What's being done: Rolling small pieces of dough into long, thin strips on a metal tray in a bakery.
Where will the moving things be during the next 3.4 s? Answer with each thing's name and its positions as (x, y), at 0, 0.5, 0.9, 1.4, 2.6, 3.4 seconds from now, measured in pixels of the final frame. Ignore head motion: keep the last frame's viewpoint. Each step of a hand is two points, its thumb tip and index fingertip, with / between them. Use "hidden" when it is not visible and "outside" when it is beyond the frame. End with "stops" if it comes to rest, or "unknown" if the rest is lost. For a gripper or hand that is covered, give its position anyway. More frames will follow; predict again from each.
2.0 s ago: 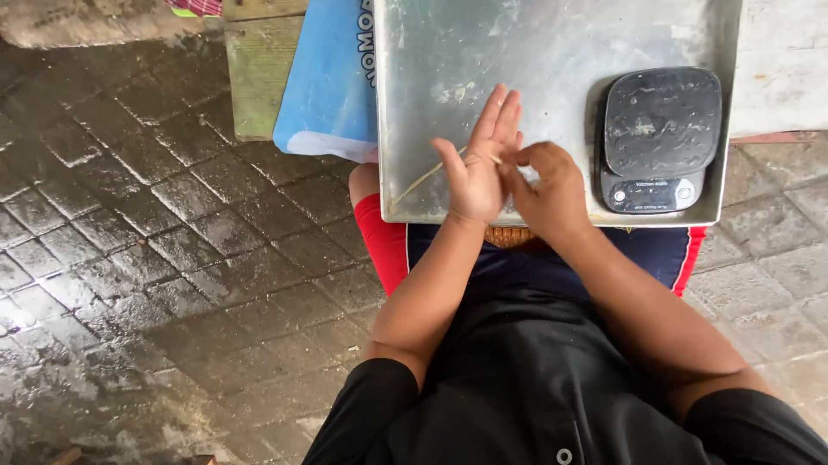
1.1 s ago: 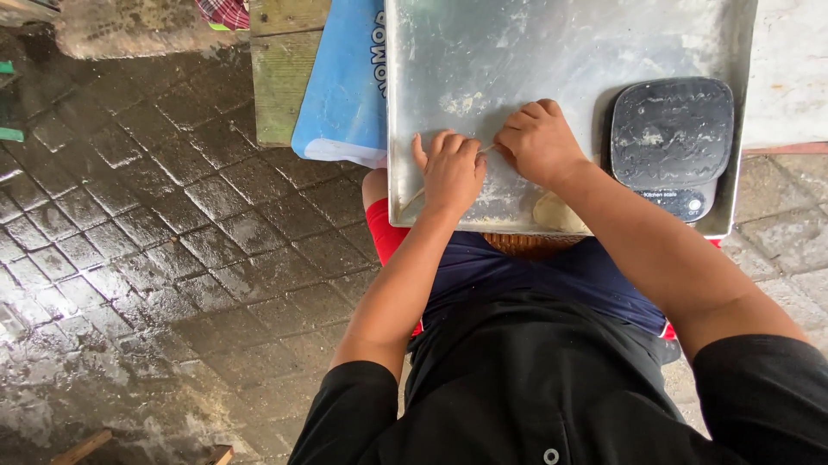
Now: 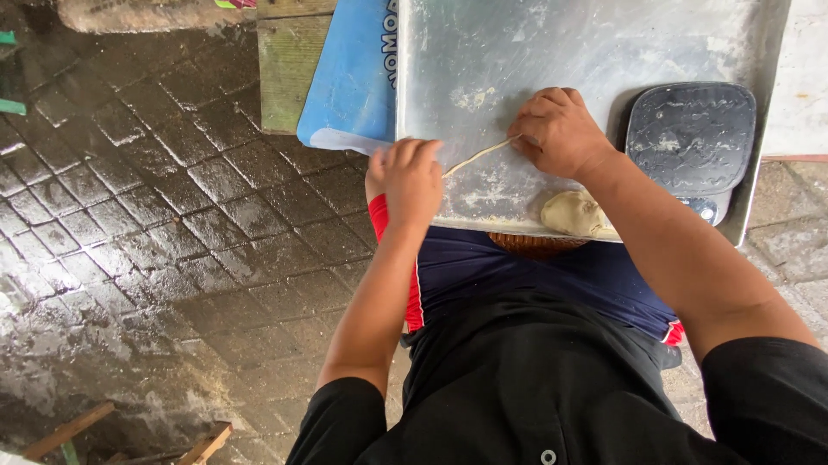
small dough piece: hidden hidden hidden hidden (638, 196) (694, 158)
left hand: (431, 162)/(439, 147) (482, 213)/(485, 200) (565, 225)/(562, 205) (558, 230)/(553, 206) (504, 236)/(500, 220) (525, 229)/(528, 218)
right hand: (514, 142)/(518, 135) (595, 166)/(583, 161) (578, 207)/(579, 203) (585, 200)/(582, 196) (648, 207)/(648, 189) (691, 164)/(695, 149)

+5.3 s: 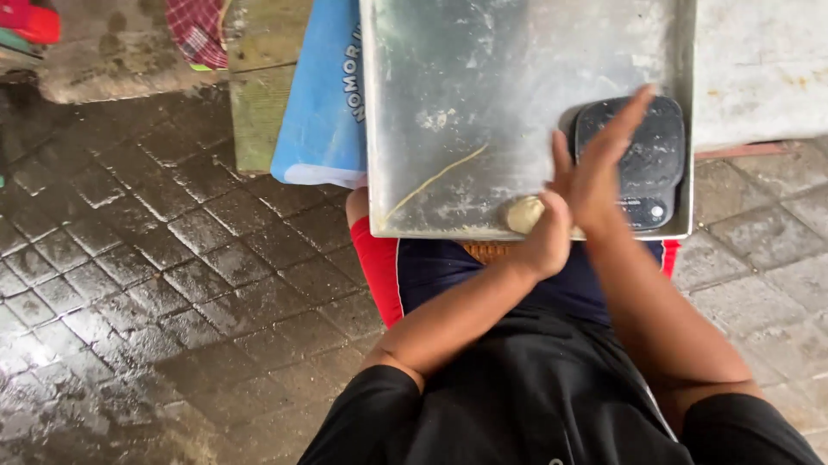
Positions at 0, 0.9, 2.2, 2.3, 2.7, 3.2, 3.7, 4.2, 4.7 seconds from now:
long thin dough strip: (435, 177) (435, 177) (419, 180) stops
small dough piece: hidden (494, 183) (489, 135) hidden hidden hidden hidden hidden hidden
left hand: (523, 169)/(552, 134) (436, 169)/(506, 131) (479, 146)/(475, 144) stops
right hand: (557, 148)/(614, 105) (498, 205)/(503, 188) (497, 126)/(501, 125) (503, 124)/(503, 121) (508, 123)/(505, 116) (498, 133)/(497, 123) (509, 128)/(501, 120) stops

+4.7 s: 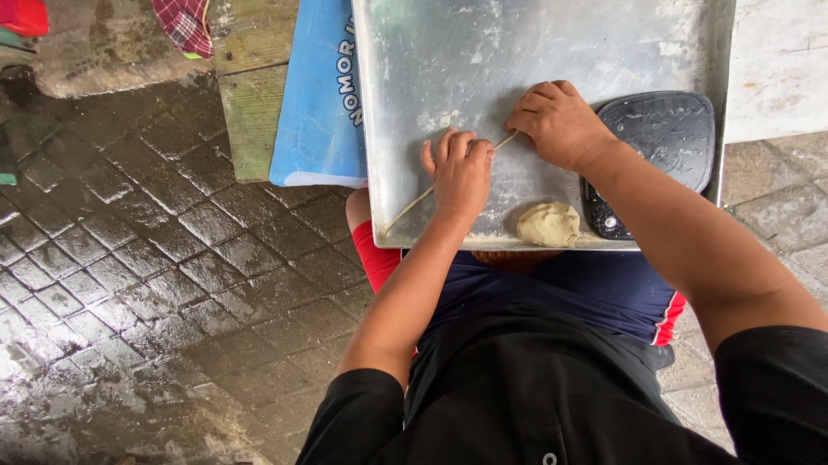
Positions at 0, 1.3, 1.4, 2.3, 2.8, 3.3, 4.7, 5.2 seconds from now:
long thin dough strip: (430, 191) (453, 177) stops
small dough piece: hidden hidden hidden (612, 194) (582, 208) hidden hidden hidden
left hand: (488, 158)/(489, 155) (541, 243)/(544, 210) (541, 244)/(544, 211) (539, 248)/(536, 214) (529, 249)/(528, 219) (529, 248)/(528, 218) (610, 221)/(691, 180) (617, 177)/(669, 157)
right hand: (524, 129)/(509, 126) (568, 233)/(571, 215) (566, 228)/(570, 214) (609, 203)/(615, 187) (585, 211)/(584, 205) (586, 210)/(581, 200) (612, 301)/(629, 199) (643, 191)/(693, 155)

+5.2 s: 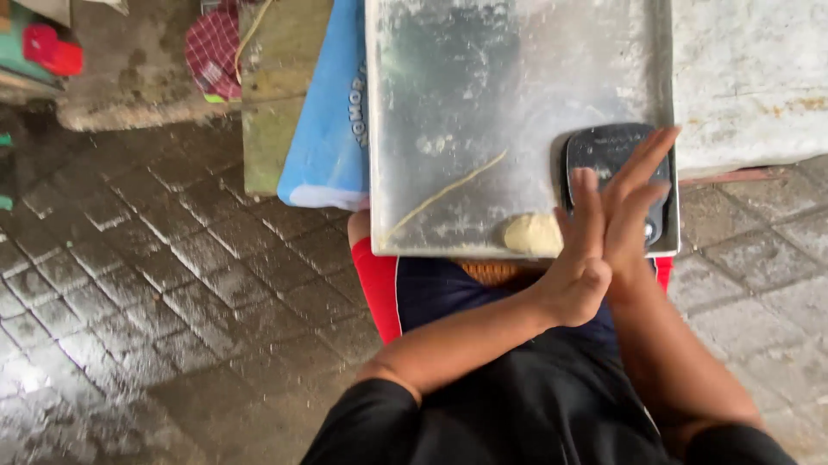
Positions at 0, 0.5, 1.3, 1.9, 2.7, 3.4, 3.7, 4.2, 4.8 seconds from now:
long thin dough strip: (445, 190) (445, 190) (445, 190) (489, 160) (443, 190) (445, 188) (446, 187) (445, 187) (463, 174)
small dough piece: hidden hidden (488, 190) (511, 149) (511, 145) (517, 139) (517, 138) hidden hidden
left hand: (590, 177)/(629, 147) (567, 210)/(570, 147) (440, 157)/(515, 121) (485, 150)/(486, 144) (503, 151)/(501, 149) (504, 148)/(504, 147) (504, 148)/(505, 147) (504, 151)/(505, 147) (444, 221)/(449, 214)
right hand: (610, 175)/(645, 132) (640, 156)/(685, 109) (497, 202)/(501, 196) (522, 141)/(530, 139) (517, 137)/(528, 140) (530, 137)/(524, 134) (529, 134)/(520, 133) (554, 111)/(536, 109) (539, 236)/(535, 222)

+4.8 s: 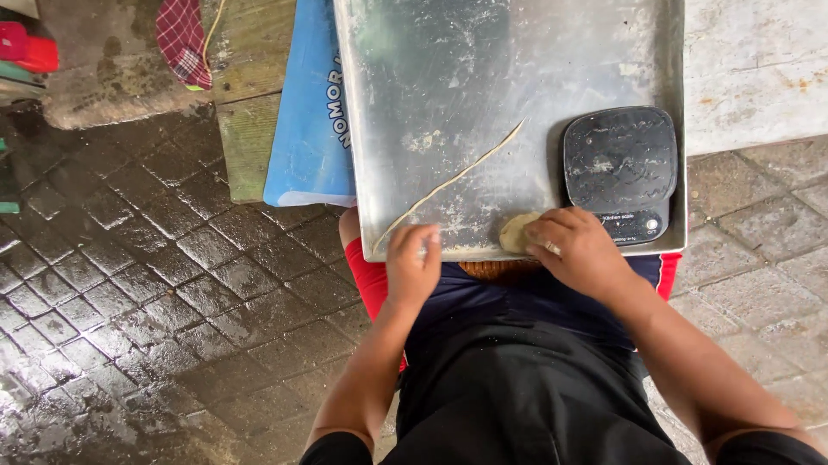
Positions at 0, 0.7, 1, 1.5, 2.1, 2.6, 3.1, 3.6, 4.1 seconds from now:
lump of pale dough: (520, 232) (527, 233) (530, 236) (530, 236) (524, 233) (533, 234) (530, 232) (537, 228) (538, 235)
left hand: (436, 233)/(439, 226) (478, 261)/(479, 255) (478, 260)/(479, 257) (492, 260)/(488, 246) (489, 226)/(486, 208) (518, 254)/(509, 220) (515, 252)/(506, 221) (520, 248)/(516, 212) (534, 256)/(537, 214)
right hand: (535, 245)/(530, 231) (541, 255)/(546, 228) (487, 202)/(517, 155) (564, 235)/(562, 221) (548, 234)/(548, 226) (562, 223)/(563, 216) (560, 228)/(552, 218) (620, 189)/(611, 179) (613, 185)/(613, 179)

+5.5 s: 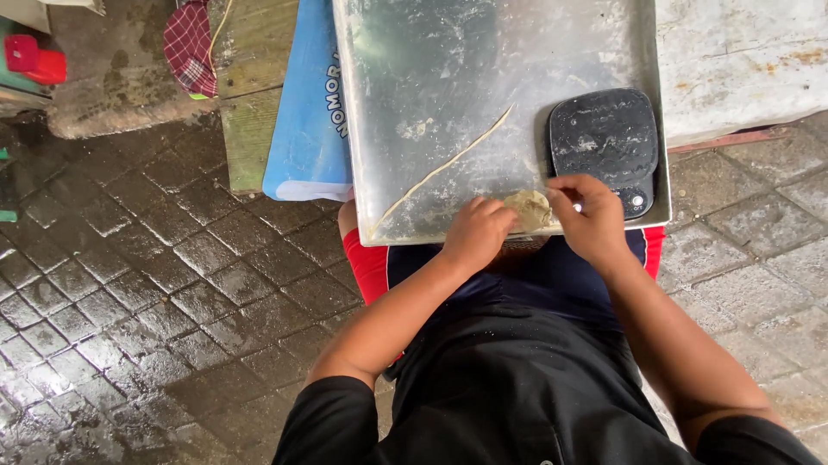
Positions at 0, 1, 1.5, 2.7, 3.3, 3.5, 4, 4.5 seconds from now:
small dough piece: (547, 190) hidden hidden hidden hidden (450, 201) (446, 190) (530, 106)
left hand: (515, 220)/(512, 222) (470, 244)/(475, 241) (463, 241)/(467, 237) (428, 247)/(430, 171) (388, 185)/(415, 126) (379, 175)/(445, 114) (380, 181)/(450, 122) (439, 120)/(460, 128)
right hand: (550, 190)/(551, 183) (502, 143)/(497, 144) (503, 147)/(496, 142) (474, 160)/(500, 99) (430, 162)/(478, 95) (492, 104)/(510, 55) (456, 209)/(457, 188) (540, 104)/(533, 105)

